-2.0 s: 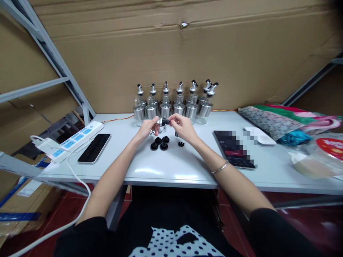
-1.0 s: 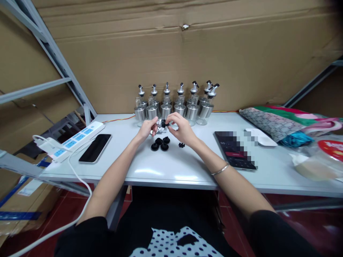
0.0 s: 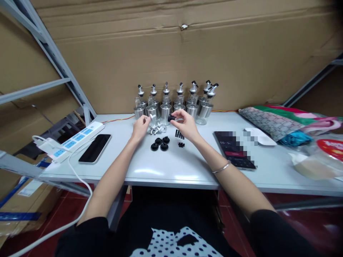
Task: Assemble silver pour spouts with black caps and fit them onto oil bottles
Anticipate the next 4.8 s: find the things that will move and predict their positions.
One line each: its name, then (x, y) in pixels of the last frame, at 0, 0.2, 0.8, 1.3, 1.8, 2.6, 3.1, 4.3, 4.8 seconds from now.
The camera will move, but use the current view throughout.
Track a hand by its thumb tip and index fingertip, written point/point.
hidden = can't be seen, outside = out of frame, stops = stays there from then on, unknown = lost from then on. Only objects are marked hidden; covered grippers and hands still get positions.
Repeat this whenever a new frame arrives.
silver pour spout shell: (151, 118) (151, 122) (152, 126) (152, 128) (155, 126) (153, 125) (149, 128) hidden hidden
black round stopper: (171, 119) (171, 119) (169, 126) (167, 132) (163, 136) stops
glass oil bottle with steel sleeve: (204, 111) (204, 111) (204, 111) (204, 111) (204, 111) (204, 111) (204, 111) (198, 113) (173, 134)
silver pour spout with black stopper: (211, 92) (211, 92) (211, 92) (211, 92) (211, 92) (211, 92) (211, 92) (216, 89) (175, 115)
black spout lever: (215, 86) (215, 86) (215, 86) (215, 86) (215, 86) (215, 86) (215, 86) (223, 82) (173, 109)
left hand: (150, 118)/(150, 122) (149, 122)/(149, 123) (153, 128)/(154, 123) (155, 131)/(156, 123) (155, 128)/(157, 123) (160, 133)/(157, 121) (151, 135)/(153, 126) (168, 128)/(172, 122) (179, 141)/(172, 124)
right hand: (171, 121)/(172, 117) (171, 122)/(171, 117) (172, 128)/(166, 125) (171, 134)/(164, 132) (170, 134)/(162, 130) (167, 132)/(163, 131) (165, 131)/(162, 128) (213, 89)/(214, 85) (171, 118)/(169, 109)

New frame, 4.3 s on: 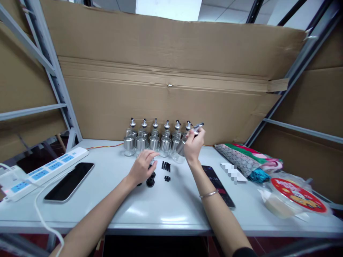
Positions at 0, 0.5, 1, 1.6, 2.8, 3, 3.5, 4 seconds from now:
glass oil bottle with steel sleeve: (182, 148) (160, 167) (161, 164) (154, 157) (188, 154) (189, 155) (187, 152) (189, 144)
silver pour spout with black stopper: (195, 131) (162, 149) (166, 150) (172, 155) (195, 141) (197, 142) (191, 144) (188, 147)
black spout lever: (199, 126) (161, 143) (166, 150) (174, 160) (193, 140) (194, 141) (189, 143) hidden
left hand: (156, 161)/(159, 155) (165, 175)/(159, 156) (163, 176)/(160, 155) (159, 164)/(151, 149) (149, 154)/(145, 144) (149, 154)/(146, 144) (139, 149)/(136, 140) (129, 143)/(121, 137)
right hand: (192, 131)/(193, 127) (159, 152)/(158, 143) (165, 154)/(162, 147) (158, 154)/(167, 149) (188, 140)/(189, 136) (190, 143)/(191, 138) (190, 146)/(197, 132) (184, 151)/(194, 140)

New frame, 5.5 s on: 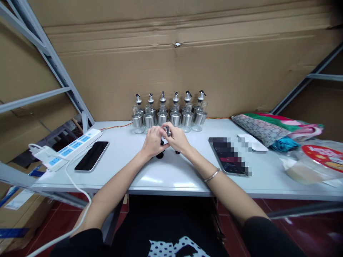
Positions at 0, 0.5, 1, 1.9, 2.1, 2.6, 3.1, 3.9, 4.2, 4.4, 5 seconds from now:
silver pour spout with black stopper: (167, 132) (165, 137) (166, 144) (160, 139) stops
black spout lever: (168, 131) (166, 134) hidden hidden (186, 137) (183, 142) stops
small black spout tip: hidden hidden (167, 140) (162, 131) stops
left hand: (169, 141)/(165, 134) (166, 141)/(164, 139) (167, 147)/(162, 149) (165, 139)/(160, 140) stops
right hand: (160, 131)/(160, 128) (159, 134)/(163, 134) (163, 131)/(170, 139) (181, 135)/(185, 138) (187, 133)/(186, 135) (186, 139)/(183, 138) (184, 140)/(179, 137) (182, 139)/(180, 140) (183, 139)/(180, 140) (183, 138)/(181, 140) (179, 139)/(180, 140)

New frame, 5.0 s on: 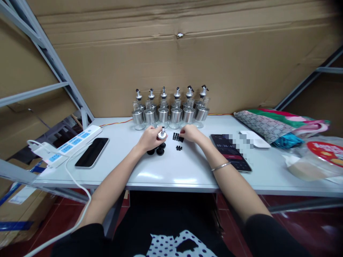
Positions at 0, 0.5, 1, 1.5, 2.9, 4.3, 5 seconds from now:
silver pour spout with black stopper: (162, 134) (162, 134) (157, 125) (160, 130) (161, 129) (159, 130) (155, 128)
small black spout tip: (163, 128) (165, 128) (165, 127) (165, 126) (164, 129) (165, 130) (177, 143)
left hand: (166, 136)/(162, 135) (161, 138)/(162, 136) (156, 129)/(156, 119) (164, 131)/(161, 129) (164, 130)/(165, 130) (167, 128)/(163, 131) (161, 125)/(159, 128)
right hand: (180, 135)/(181, 136) (166, 125)/(167, 131) (166, 125)/(167, 129) (166, 127)/(165, 127) (166, 130)/(164, 131) (166, 131)/(164, 131) (179, 144)/(178, 145)

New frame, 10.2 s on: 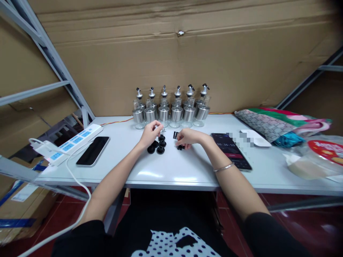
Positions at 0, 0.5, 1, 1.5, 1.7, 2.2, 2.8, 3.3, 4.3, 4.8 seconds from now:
silver pour spout with black stopper: (157, 127) (157, 127) (157, 127) (159, 129) (163, 129) (165, 127) (164, 128) (161, 126) (167, 129) (167, 132)
left hand: (164, 126)/(161, 129) (163, 126)/(161, 129) (163, 126)/(161, 129) (160, 128)/(159, 123) (161, 126)/(161, 124) (165, 131)/(168, 123) (167, 132)/(167, 124) (164, 130)/(164, 124) (171, 133)/(168, 126) (173, 137)/(165, 131)
right hand: (176, 146)/(179, 145) (175, 148)/(179, 146) (174, 141)/(180, 146) (163, 135)/(165, 136) (164, 133)/(167, 133) (169, 130)/(168, 129) (169, 129)/(171, 128) (163, 120)/(167, 126) (169, 116)/(173, 131) (164, 123)/(169, 132)

